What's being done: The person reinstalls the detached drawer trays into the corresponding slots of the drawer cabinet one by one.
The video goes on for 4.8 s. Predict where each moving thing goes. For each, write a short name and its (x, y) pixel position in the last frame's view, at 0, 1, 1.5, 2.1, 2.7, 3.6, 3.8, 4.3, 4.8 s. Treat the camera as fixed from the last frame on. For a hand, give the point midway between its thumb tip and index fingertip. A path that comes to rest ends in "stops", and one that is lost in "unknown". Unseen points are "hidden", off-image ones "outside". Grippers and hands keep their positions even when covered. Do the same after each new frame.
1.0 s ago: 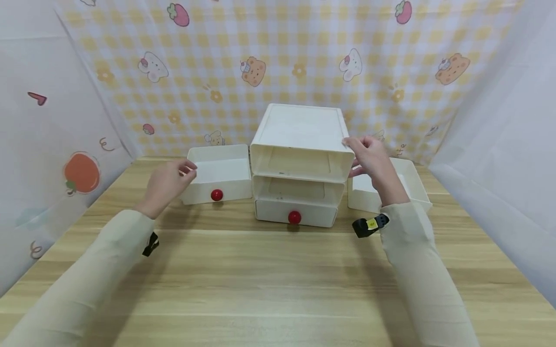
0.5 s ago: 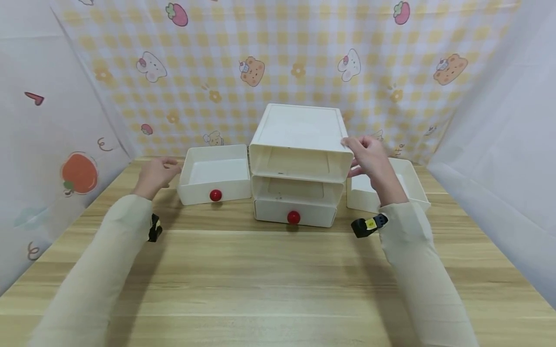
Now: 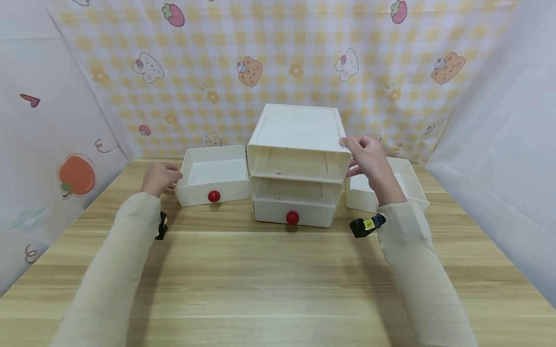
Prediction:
white drawer tray with red knob: (214, 175) (214, 177) (211, 176) (199, 178) (190, 192) (181, 216) (181, 223) (187, 233) (222, 240)
left hand: (175, 173) (175, 176) (170, 173) (155, 175) (140, 192) (119, 220) (116, 226) (120, 234) (160, 235)

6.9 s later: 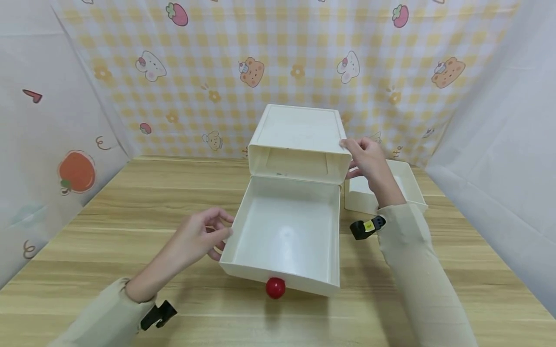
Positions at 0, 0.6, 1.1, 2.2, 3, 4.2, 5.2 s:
white drawer tray with red knob: (286, 235) (289, 227) (291, 218) (292, 208) (293, 207) (295, 206) (299, 201)
left hand: (229, 230) (235, 217) (240, 204) (245, 188) (248, 185) (290, 217) (291, 202)

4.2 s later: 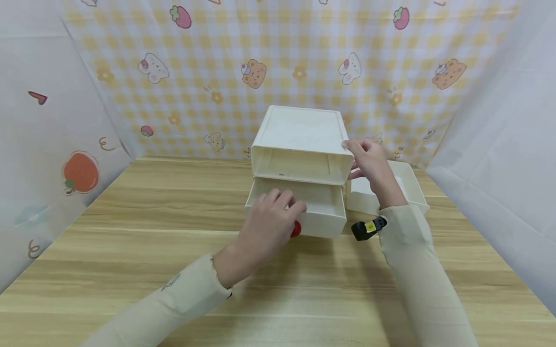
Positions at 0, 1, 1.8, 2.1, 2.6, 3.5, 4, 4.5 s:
white drawer tray with red knob: (298, 205) (301, 201) (303, 197) (303, 196) (304, 195) (299, 195) stops
left hand: (293, 216) (293, 201) (296, 189) (297, 186) (296, 190) (292, 201) stops

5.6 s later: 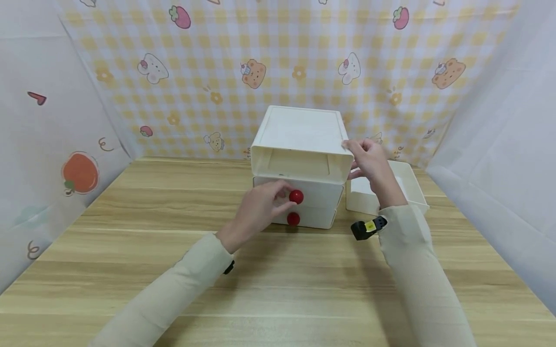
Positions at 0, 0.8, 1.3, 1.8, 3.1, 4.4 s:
left hand: (292, 198) (261, 123) (261, 125) (259, 128) (255, 135) (255, 135)
right hand: (345, 146) (344, 146) (345, 146) (342, 145) (336, 141) (416, 173)

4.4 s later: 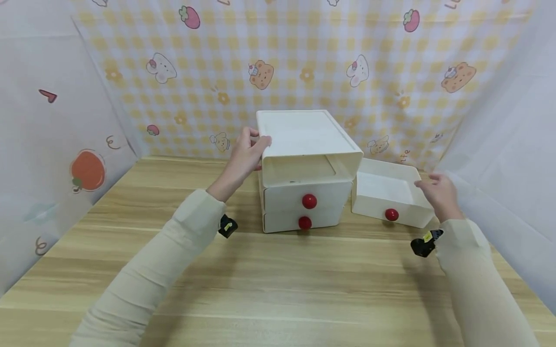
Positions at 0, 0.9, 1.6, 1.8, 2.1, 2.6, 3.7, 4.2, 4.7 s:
white drawer tray with red knob: (393, 193) (392, 193) (390, 191) (391, 190) (395, 189) (399, 187) (419, 206) (429, 223) (433, 233)
right hand: (424, 177) (427, 204) (428, 203) (430, 201) (432, 199) (441, 196) (481, 224) (509, 246) (516, 256)

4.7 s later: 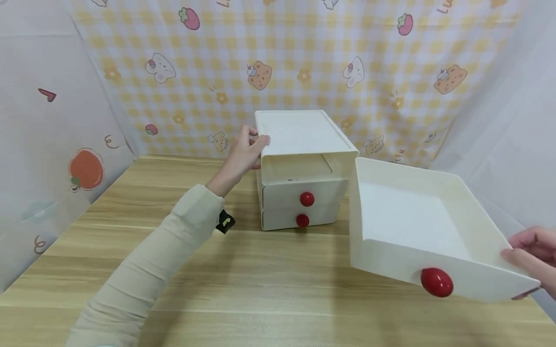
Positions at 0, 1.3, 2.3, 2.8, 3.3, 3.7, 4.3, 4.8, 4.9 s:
white drawer tray with red knob: (426, 227) (362, 216) (323, 213) (320, 208) (322, 203) (320, 197) (318, 191) (317, 187) (317, 186)
right hand: (505, 250) (429, 236) (391, 229) (381, 220) (381, 210) (378, 200) (370, 185) (367, 177) (367, 176)

